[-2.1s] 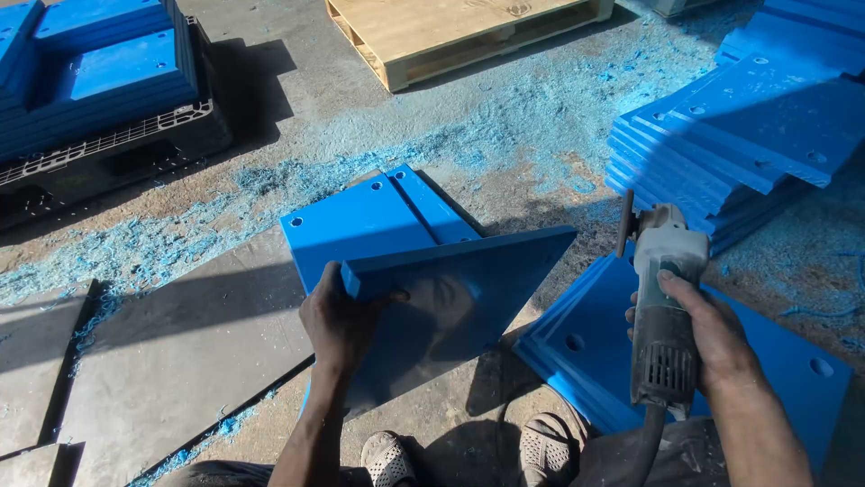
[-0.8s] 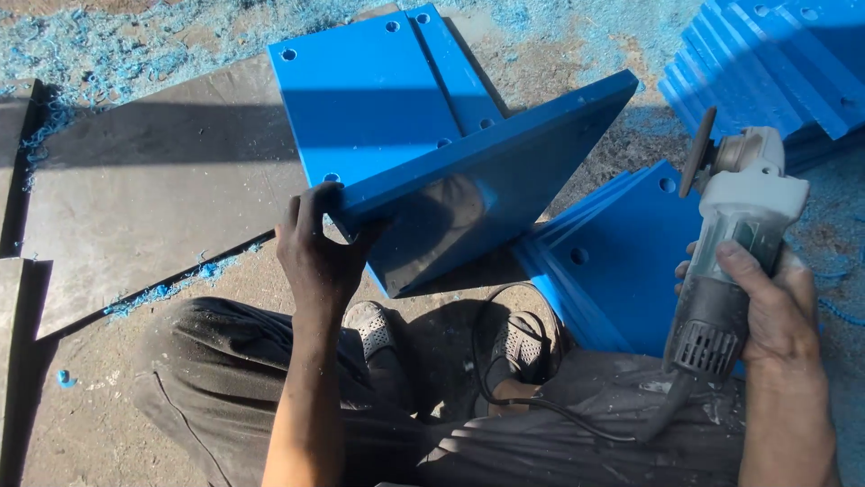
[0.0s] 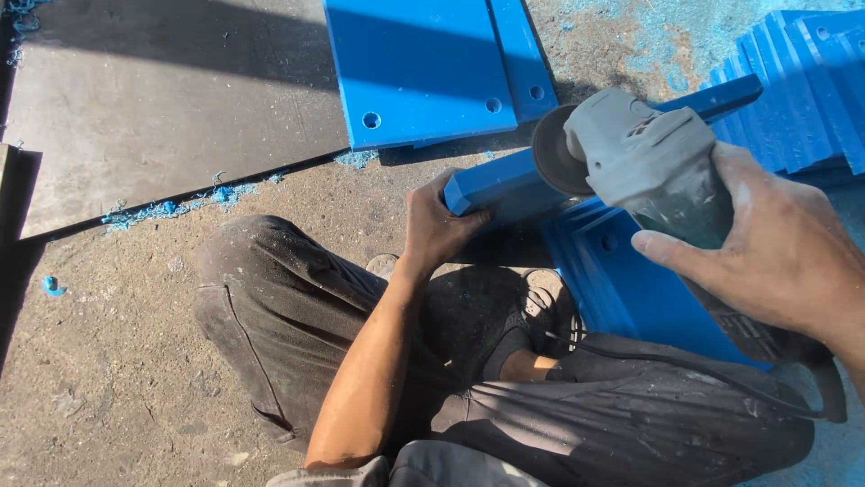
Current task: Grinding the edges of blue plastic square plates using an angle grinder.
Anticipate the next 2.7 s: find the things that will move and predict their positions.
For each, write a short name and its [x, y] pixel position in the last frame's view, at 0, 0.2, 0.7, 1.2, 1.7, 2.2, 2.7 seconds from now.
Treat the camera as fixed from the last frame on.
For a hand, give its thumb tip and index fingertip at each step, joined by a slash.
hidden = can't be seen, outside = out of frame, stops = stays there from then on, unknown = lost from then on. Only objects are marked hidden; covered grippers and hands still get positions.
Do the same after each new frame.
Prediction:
angle grinder: [683, 203] [607, 215] [608, 216] [822, 161] [659, 214] [851, 173] [731, 186]
blue plastic square plate: [568, 176] [620, 150] [620, 149] [576, 176] [609, 152] [584, 170] [578, 175]
left hand: [487, 214]/[476, 179] [491, 215]/[476, 177] [492, 218]/[477, 188] stops
right hand: [650, 246]/[719, 167] [592, 272]/[637, 180] [595, 273]/[643, 177] [779, 180]/[833, 131] [643, 275]/[703, 176] [815, 184]/outside [694, 237]/[754, 149]

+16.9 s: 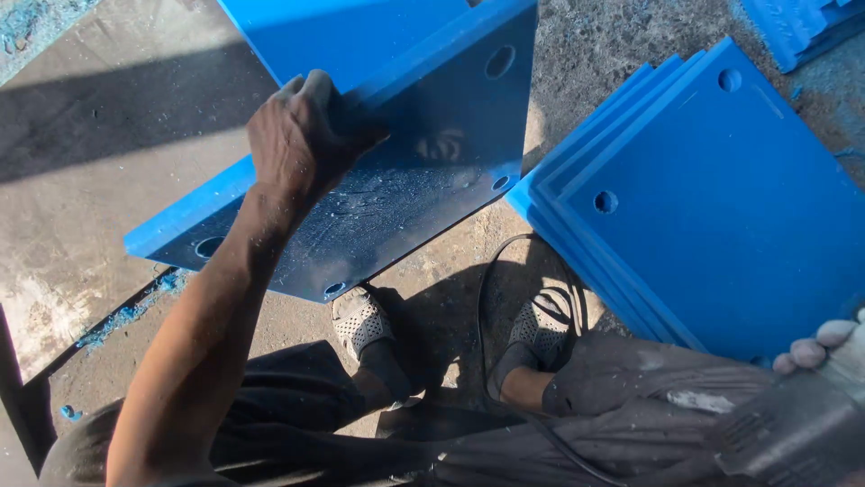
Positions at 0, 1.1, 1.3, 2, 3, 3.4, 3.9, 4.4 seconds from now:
angle grinder: hidden [328, 275] [199, 333] [702, 119] [377, 279] [725, 110] [684, 104] [687, 98]
blue plastic square plate: [378, 176] [297, 274] [302, 272] [340, 258] [383, 230] [386, 223] stops
left hand: [378, 132]/[318, 114] [221, 320]/[186, 309] [217, 328]/[182, 315] [233, 334]/[195, 319] [237, 342]/[209, 332] [245, 348]/[216, 337] [249, 341]/[216, 320] [252, 339]/[219, 317]

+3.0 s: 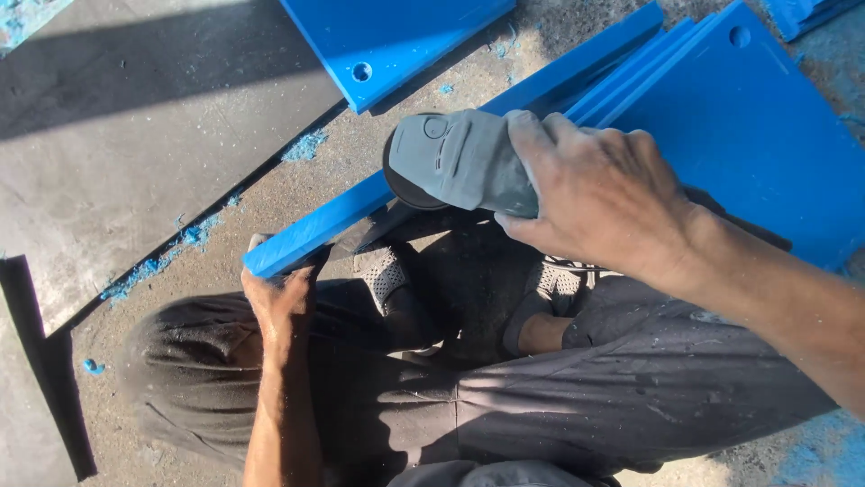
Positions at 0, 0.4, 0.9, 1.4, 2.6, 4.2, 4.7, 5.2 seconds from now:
angle grinder: [493, 169] [763, 47] [733, 42] [737, 36] [320, 229] [827, 180] outside [695, 71]
blue plastic square plate: [453, 162] [446, 163] [440, 171] [437, 166] [453, 138] hidden [415, 169] [357, 175]
left hand: [313, 261]/[286, 250] [315, 271]/[289, 259] [313, 269]/[282, 247] [316, 267]/[285, 245] [328, 244]/[281, 218] unknown
right hand: [514, 223]/[541, 122] [735, 94]/outside [721, 92]/[799, 2] [726, 83]/[814, 1] [361, 279]/[348, 175] [860, 142]/[834, 115] [805, 148]/outside [665, 133]/[794, 7]

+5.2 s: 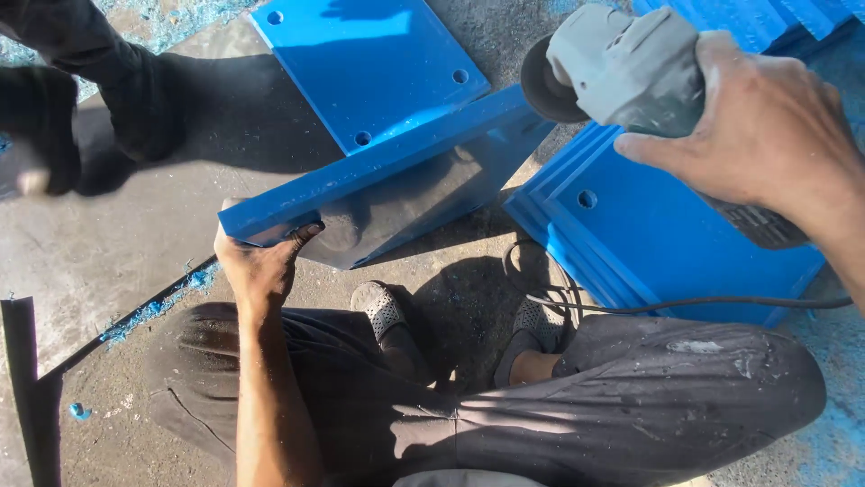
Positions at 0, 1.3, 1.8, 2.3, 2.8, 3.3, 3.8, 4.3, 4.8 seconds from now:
angle grinder: [662, 101] [764, 92] [570, 122] [400, 165] [408, 176] [612, 112] [472, 168] [796, 133] [814, 206]
blue plastic square plate: [399, 183] [421, 172] [390, 188] [378, 205] [395, 194] [401, 188] [425, 175] [429, 169] [430, 177]
left hand: [321, 225]/[275, 206] [329, 234]/[289, 215] [331, 229]/[297, 212] [323, 231]/[292, 206] [324, 236]/[293, 217] [334, 236]/[294, 225] [336, 235]/[298, 218] [322, 230]/[290, 214] [315, 242]/[288, 225]
right hand: [645, 146]/[722, 59] [715, 118]/[792, 43] [562, 177]/[606, 83] [414, 230]/[425, 139] [412, 242]/[417, 149] [584, 182]/[588, 98] [500, 219]/[530, 118] [749, 139]/[800, 93] [831, 201]/[786, 196]

